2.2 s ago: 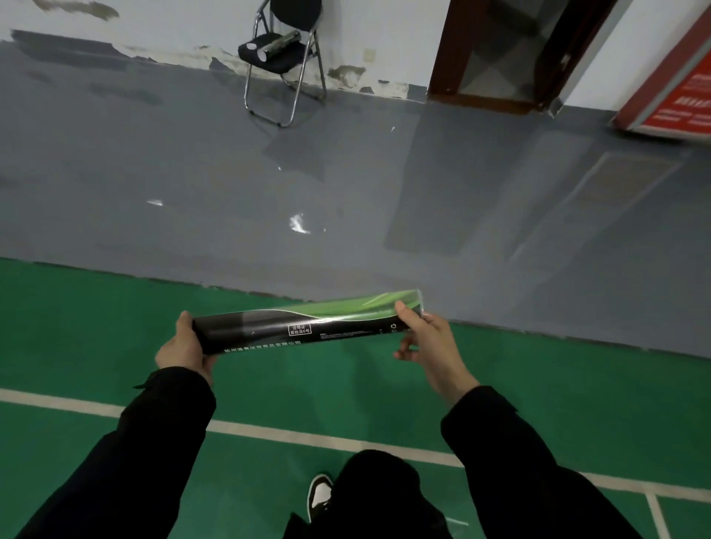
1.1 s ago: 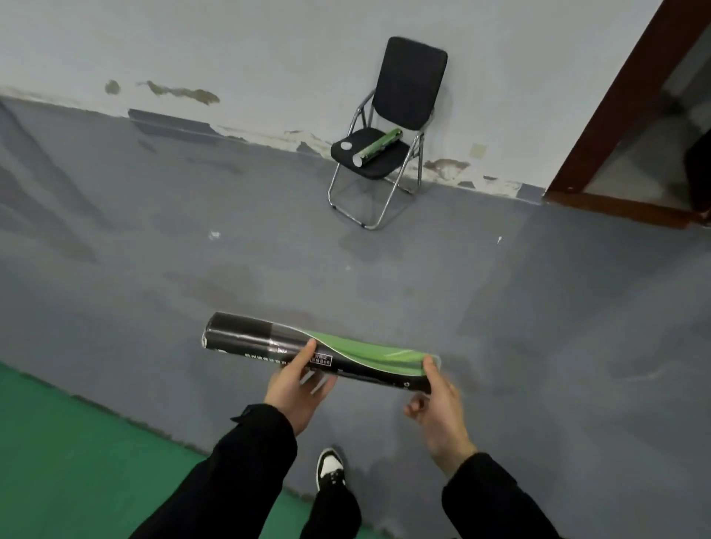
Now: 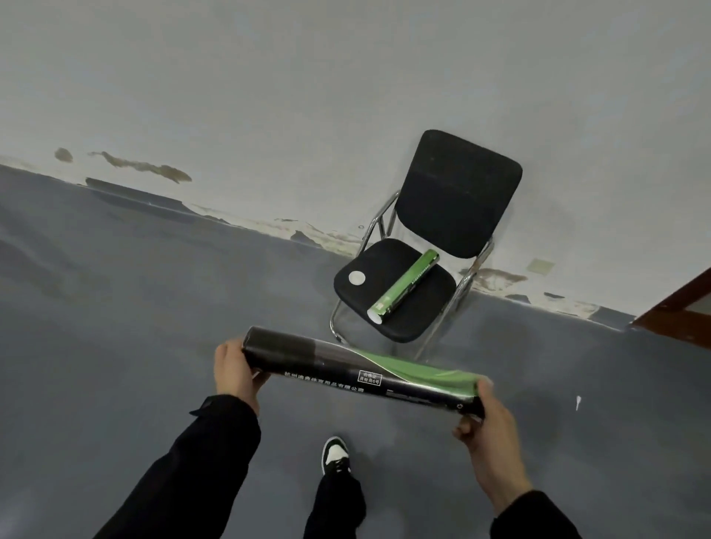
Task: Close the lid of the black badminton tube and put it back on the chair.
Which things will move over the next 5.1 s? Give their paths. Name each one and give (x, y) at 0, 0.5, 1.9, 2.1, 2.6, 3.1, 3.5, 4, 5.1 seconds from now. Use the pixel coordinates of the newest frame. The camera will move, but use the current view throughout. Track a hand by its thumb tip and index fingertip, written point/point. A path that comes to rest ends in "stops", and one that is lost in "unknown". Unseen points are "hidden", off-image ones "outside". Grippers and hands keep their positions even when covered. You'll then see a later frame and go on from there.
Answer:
black and green badminton tube: (364, 373) (375, 253) (293, 268) (292, 269) (309, 254) (319, 243) (317, 244) (327, 252) (354, 262)
white round tube lid: (357, 278) (357, 278) (351, 276) (355, 276) (363, 247) (370, 247) (376, 253) (387, 249) hidden
left hand: (244, 339)/(254, 340) (295, 204)/(317, 221) (305, 263)/(304, 272) (301, 264)/(303, 271) (312, 250)/(318, 255) (322, 245)/(328, 248) (328, 247)/(329, 253) (274, 244)/(273, 255) (301, 245)/(307, 254)
right hand: (476, 381)/(457, 383) (446, 267)/(439, 274) (354, 280)/(345, 270) (349, 273)/(351, 269) (357, 248)/(362, 239) (364, 241)/(367, 237) (366, 242)/(367, 245) (376, 240)/(380, 238) (413, 258)/(403, 260)

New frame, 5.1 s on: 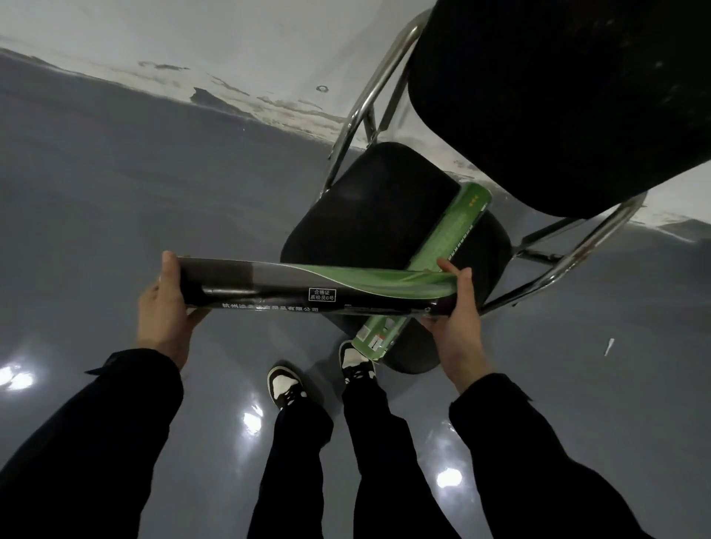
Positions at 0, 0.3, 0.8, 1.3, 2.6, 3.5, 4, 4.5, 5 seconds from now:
black and green badminton tube: (318, 288) (341, 301) (380, 305) (401, 305) (396, 267) (403, 282) (378, 265) (362, 262) (386, 290)
left hand: (173, 255)/(198, 267) (200, 275)/(224, 279) (250, 257)/(265, 266) (301, 222)/(297, 223) (309, 125)/(335, 147) (358, 162)/(356, 122) (307, 166)/(290, 162) (261, 176)/(258, 187) (358, 159)/(355, 174)
right hand: (461, 270)/(433, 263) (469, 284)/(453, 271) (518, 312)/(500, 303) (527, 337)/(505, 340) (467, 339)/(458, 336) (471, 358)/(464, 355) (476, 323)/(463, 324) (492, 291)/(464, 300) (397, 409)/(409, 360)

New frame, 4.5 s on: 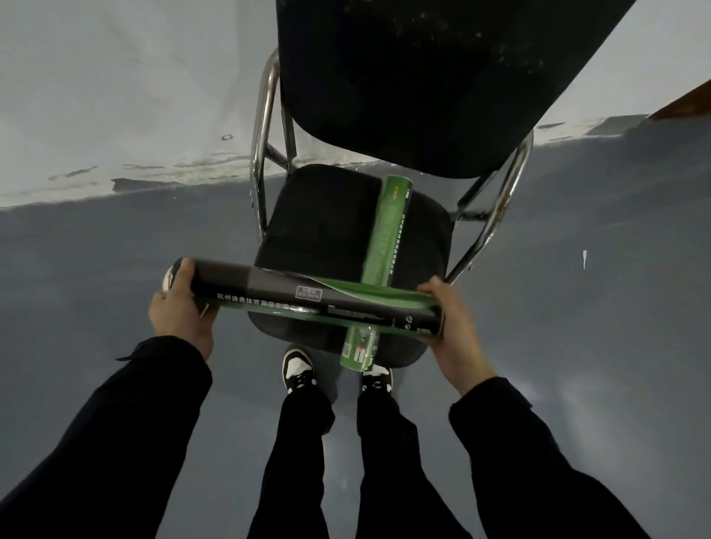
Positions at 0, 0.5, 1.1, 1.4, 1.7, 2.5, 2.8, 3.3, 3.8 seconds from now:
black and green badminton tube: (308, 298) (341, 311) (355, 295) (351, 297) (340, 294) (339, 295) (339, 297) (330, 290) (337, 280)
left hand: (186, 259)/(191, 267) (268, 207)/(273, 219) (279, 176)/(308, 185) (288, 179)/(312, 208) (255, 195)/(285, 198) (270, 207)/(288, 197) (268, 213)/(283, 203) (239, 193)/(276, 197) (271, 173)/(292, 182)
right hand: (426, 279)/(410, 293) (388, 414)/(389, 361) (394, 407)/(396, 350) (392, 411)/(395, 354) (383, 402)/(391, 342) (377, 399)/(386, 343) (383, 400)/(389, 344) (375, 396)/(383, 339) (379, 388)/(391, 333)

